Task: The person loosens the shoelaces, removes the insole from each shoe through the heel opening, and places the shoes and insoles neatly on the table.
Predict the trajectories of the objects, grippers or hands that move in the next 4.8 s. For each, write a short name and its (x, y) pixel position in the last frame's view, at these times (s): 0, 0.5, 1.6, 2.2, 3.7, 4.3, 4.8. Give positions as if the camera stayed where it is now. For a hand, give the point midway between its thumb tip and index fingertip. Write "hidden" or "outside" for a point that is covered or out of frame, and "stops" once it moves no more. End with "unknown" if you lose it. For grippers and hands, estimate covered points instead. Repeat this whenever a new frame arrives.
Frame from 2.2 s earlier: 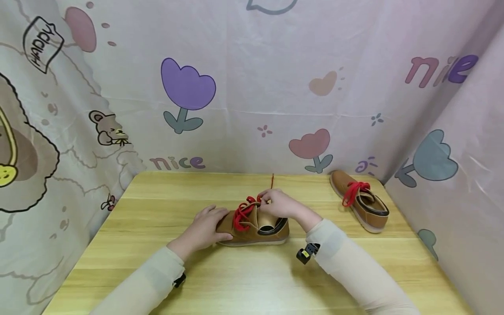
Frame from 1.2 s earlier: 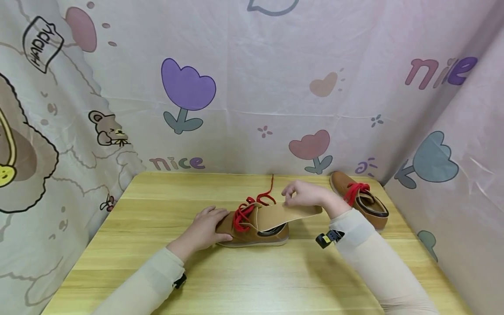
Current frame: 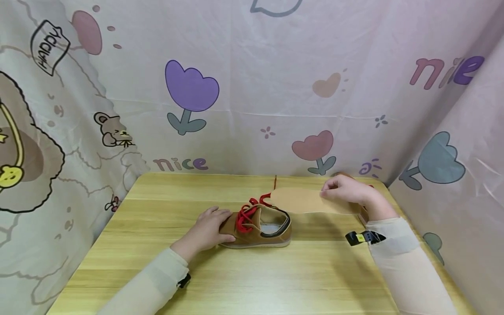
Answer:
tan insole: (314, 201) (310, 196) (304, 206) stops
right hand: (319, 198) (318, 195) (314, 206) (313, 202) (281, 218) (282, 225) (281, 226)

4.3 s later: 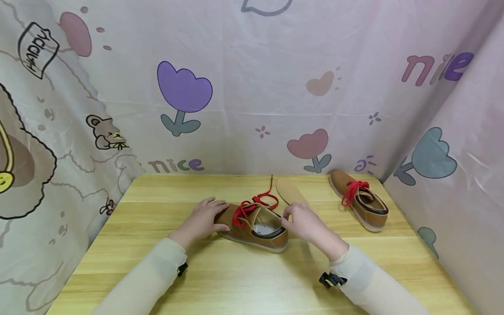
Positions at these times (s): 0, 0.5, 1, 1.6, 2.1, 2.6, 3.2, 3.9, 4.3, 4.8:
left hand: (223, 219) (221, 216) (217, 222) (221, 211) (221, 210) (231, 216) (227, 211) (226, 212) (226, 213) (230, 208)
right hand: (279, 224) (277, 225) (268, 216) (265, 225) (260, 224) (257, 222) (253, 223) (251, 223) (251, 223) (260, 220)

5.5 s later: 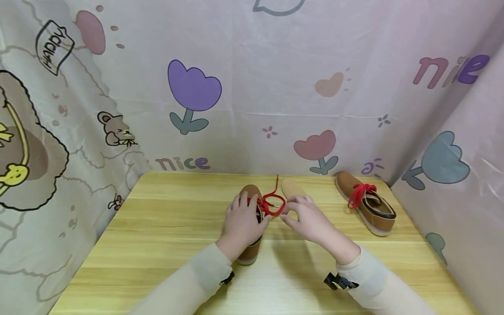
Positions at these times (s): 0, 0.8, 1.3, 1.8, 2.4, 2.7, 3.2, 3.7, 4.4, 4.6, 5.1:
brown shoe with red laces: (250, 224) (246, 224) (230, 223) (207, 220) (185, 219) (173, 219) (158, 219) (145, 218) (141, 216) (139, 216) (135, 215)
left hand: (259, 207) (255, 215) (236, 214) (210, 210) (186, 209) (175, 209) (158, 208) (147, 207) (141, 206) (140, 206) (136, 205)
right hand: (278, 219) (287, 218) (297, 215) (307, 212) (321, 208) (327, 207) (336, 203) (342, 200) (345, 196) (348, 194) (351, 195)

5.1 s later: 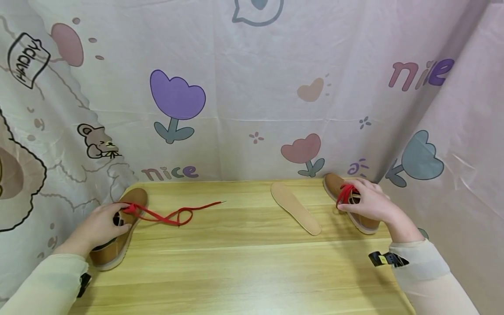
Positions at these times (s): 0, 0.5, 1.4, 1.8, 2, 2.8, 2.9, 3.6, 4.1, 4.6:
left hand: (121, 218) (123, 215) (138, 210) (150, 211) (155, 212) (176, 220) (178, 221) (188, 220) (195, 221) (203, 222)
right hand: (337, 195) (340, 196) (343, 195) (345, 194) (346, 194) (346, 193) (345, 193) (345, 196) (347, 200) (348, 200)

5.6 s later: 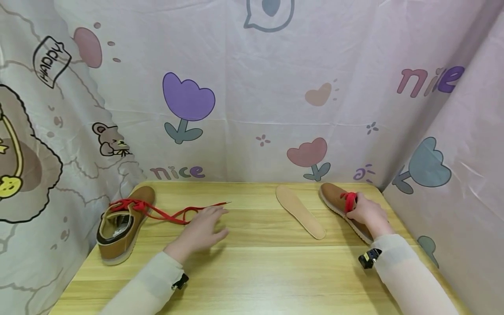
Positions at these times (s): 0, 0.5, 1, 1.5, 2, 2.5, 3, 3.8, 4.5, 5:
brown shoe with red laces: (351, 212) (345, 212) (334, 212) (323, 213) (317, 213) (310, 216) (304, 221) (288, 227) (272, 233) (262, 236)
left hand: (223, 222) (233, 222) (245, 221) (259, 216) (271, 209) (281, 205) (281, 214) (266, 222) (249, 230) (239, 235)
right hand: (351, 208) (342, 209) (331, 209) (321, 211) (314, 213) (306, 215) (298, 219) (283, 225) (265, 232) (255, 235)

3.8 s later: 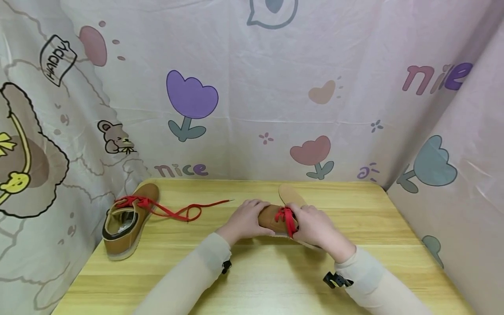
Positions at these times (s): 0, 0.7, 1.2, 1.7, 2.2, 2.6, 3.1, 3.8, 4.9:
brown shoe with red laces: (291, 225) (274, 231) (265, 234) (262, 235) (263, 236) (263, 236) (261, 236) stops
left hand: (269, 220) (252, 228) (242, 233) (238, 235) (238, 236) (240, 235) (238, 235) (233, 236) (233, 237)
right hand: (286, 223) (267, 230) (258, 233) (253, 235) (253, 237) (263, 236) (274, 236) (263, 226) (247, 228)

